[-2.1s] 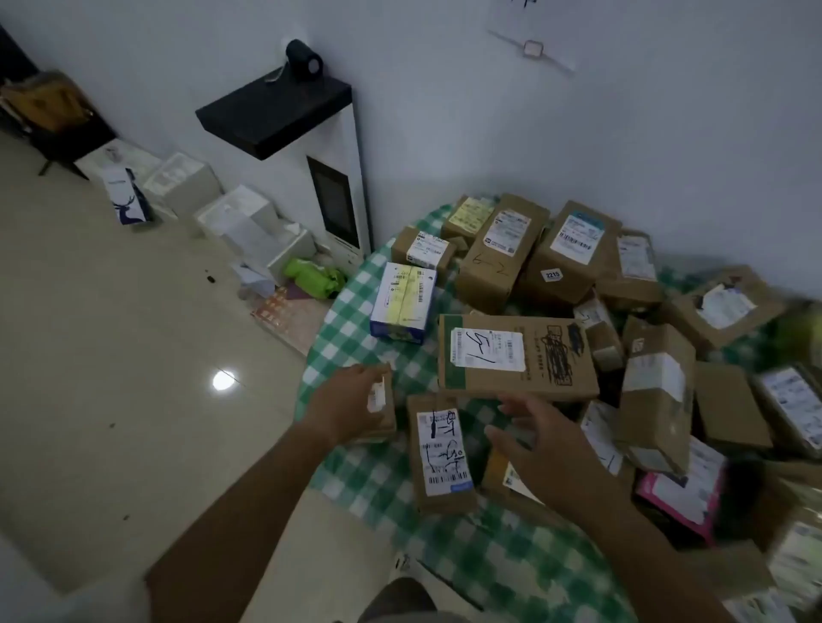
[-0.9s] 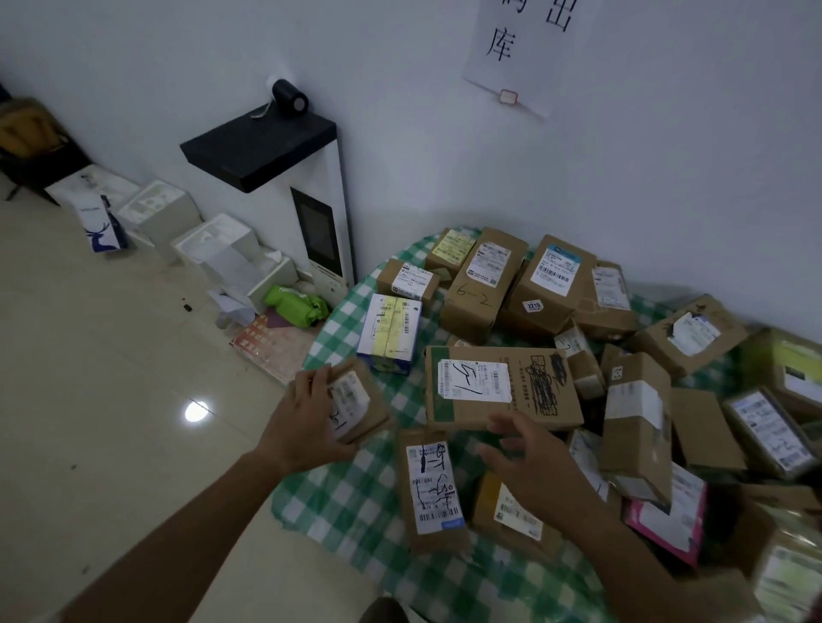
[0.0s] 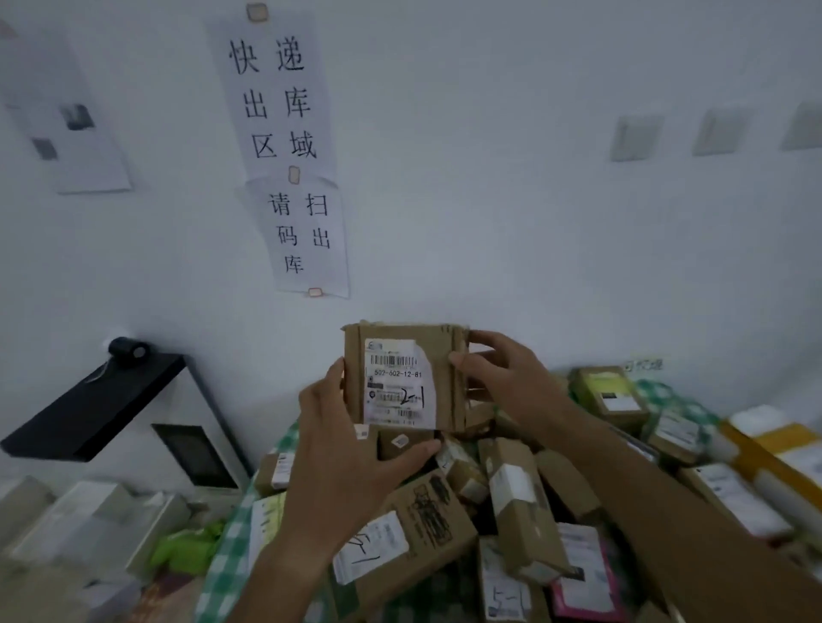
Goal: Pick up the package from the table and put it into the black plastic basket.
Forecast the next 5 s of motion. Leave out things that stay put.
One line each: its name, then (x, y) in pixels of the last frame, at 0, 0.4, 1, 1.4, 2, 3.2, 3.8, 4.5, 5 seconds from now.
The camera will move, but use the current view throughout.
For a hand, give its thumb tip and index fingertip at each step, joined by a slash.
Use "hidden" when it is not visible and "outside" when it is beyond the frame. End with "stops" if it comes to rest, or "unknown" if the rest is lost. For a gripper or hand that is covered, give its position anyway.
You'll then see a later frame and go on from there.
small square cardboard package marked 2-1: (406, 378) (545, 292) (701, 210) (784, 200) outside hidden hidden hidden outside
left hand: (435, 448)/(351, 361) (457, 420)/(424, 361) (527, 388)/(503, 345) (594, 333)/(577, 314) outside unknown
right hand: (449, 352)/(452, 335) (635, 264)/(596, 258) outside/(773, 195) outside outside unknown

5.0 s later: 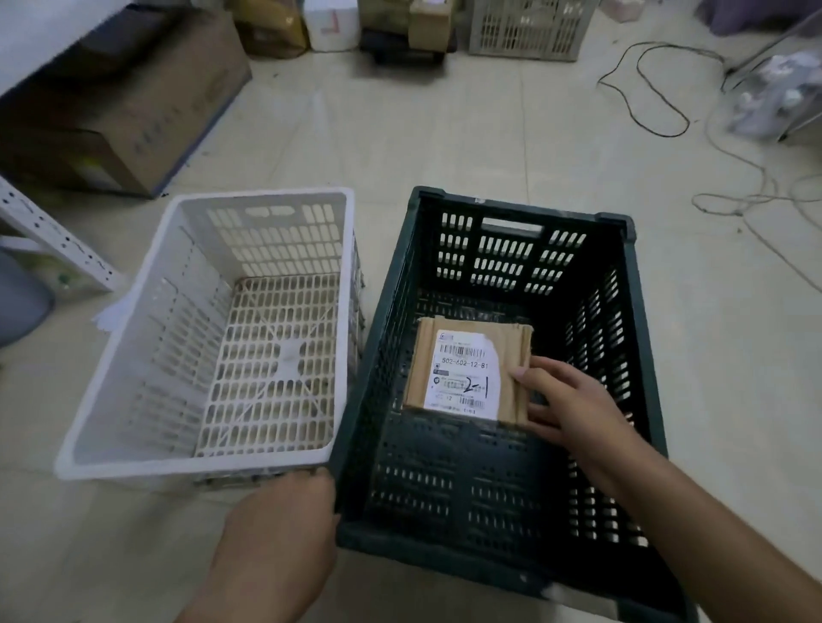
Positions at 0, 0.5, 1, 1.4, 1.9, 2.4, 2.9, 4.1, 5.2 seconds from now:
small square cardboard package marked 2-1: (469, 372) (423, 453) (409, 492) (406, 492) (393, 496) (393, 496) (393, 496) hidden hidden
left hand: (345, 509)/(335, 501) (350, 490)/(319, 509) (356, 484)/(323, 497) (345, 486)/(326, 500) (322, 517)/(321, 520) unknown
right hand: (509, 372)/(519, 360) (453, 451)/(444, 430) (445, 500)/(425, 478) (430, 492)/(435, 453) (433, 466)/(442, 416) unknown

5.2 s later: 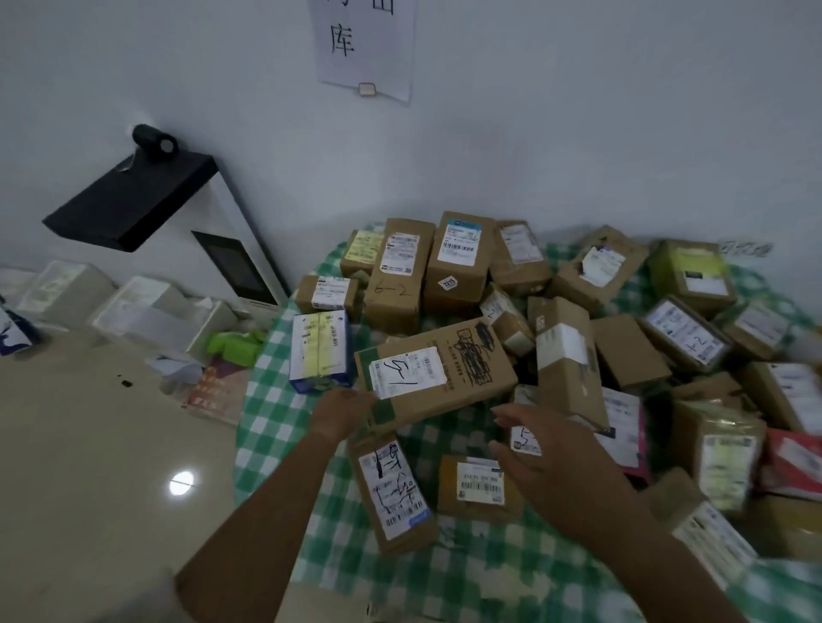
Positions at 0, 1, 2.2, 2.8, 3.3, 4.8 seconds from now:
flat cardboard package with green stripe marked 5-1: (434, 372) (369, 252) outside (320, 84) outside hidden
left hand: (372, 395)/(368, 407) (329, 331)/(343, 341) (196, 258)/(246, 230) (199, 277)/(254, 252) (707, 488)/(709, 421) unknown
right hand: (489, 444)/(490, 407) (445, 308)/(460, 315) outside/(412, 29) (457, 86)/(418, 120) unknown

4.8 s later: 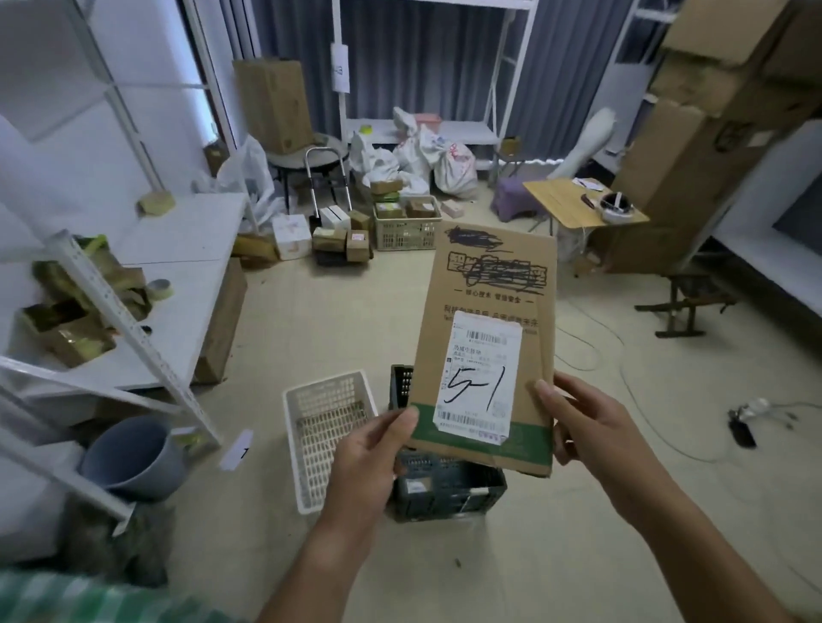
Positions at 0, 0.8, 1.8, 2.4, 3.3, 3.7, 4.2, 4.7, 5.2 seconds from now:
flat cardboard package with green stripe marked 5-1: (485, 347) (450, 312) (440, 399) (421, 427) (413, 427) (413, 427) (413, 415) stops
left hand: (417, 418)/(428, 412) (417, 363)/(419, 368) (408, 413)/(398, 416) (402, 425)/(395, 431) (402, 425)/(392, 432) (401, 425)/(393, 432) (402, 424)/(395, 432) (371, 362)/(362, 362) (302, 276)/(281, 275)
right hand: (542, 386)/(530, 365) (478, 348)/(473, 341) (457, 417)/(455, 412) (434, 438)/(435, 439) (418, 446)/(424, 438) (420, 442)/(429, 429) (423, 425)/(421, 419) (399, 345)/(400, 350) (349, 253)/(342, 247)

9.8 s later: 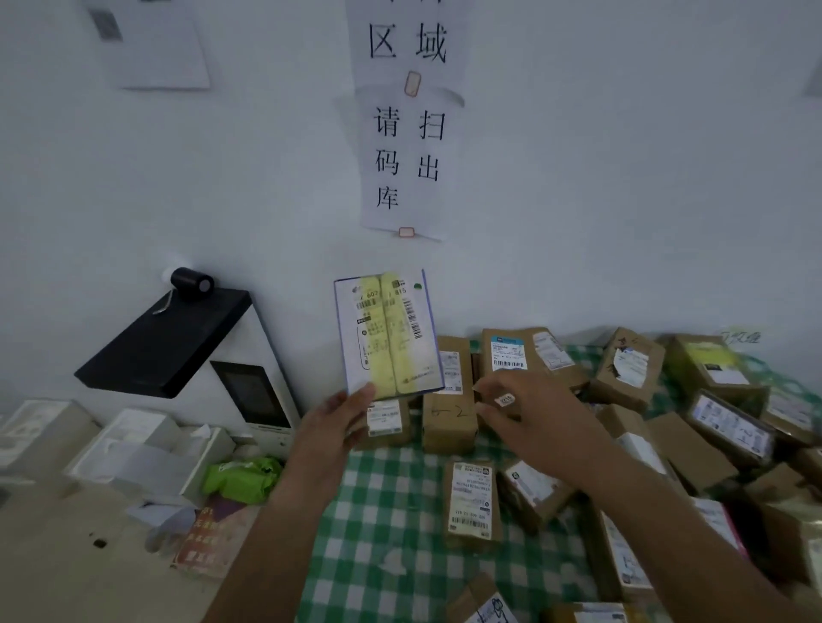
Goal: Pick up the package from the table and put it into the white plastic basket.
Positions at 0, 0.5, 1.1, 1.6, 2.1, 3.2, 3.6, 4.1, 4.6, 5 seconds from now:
white and blue box with yellow tape: (388, 334) (427, 298) (437, 292) (486, 311) outside hidden hidden hidden hidden hidden
left hand: (376, 392)/(377, 387) (399, 369)/(393, 353) (368, 382)/(372, 353) (417, 394)/(426, 356) (779, 482)/(689, 400) unknown
right hand: (476, 403)/(470, 385) (483, 336)/(494, 285) (489, 330)/(500, 276) (537, 358)/(549, 303) outside unknown

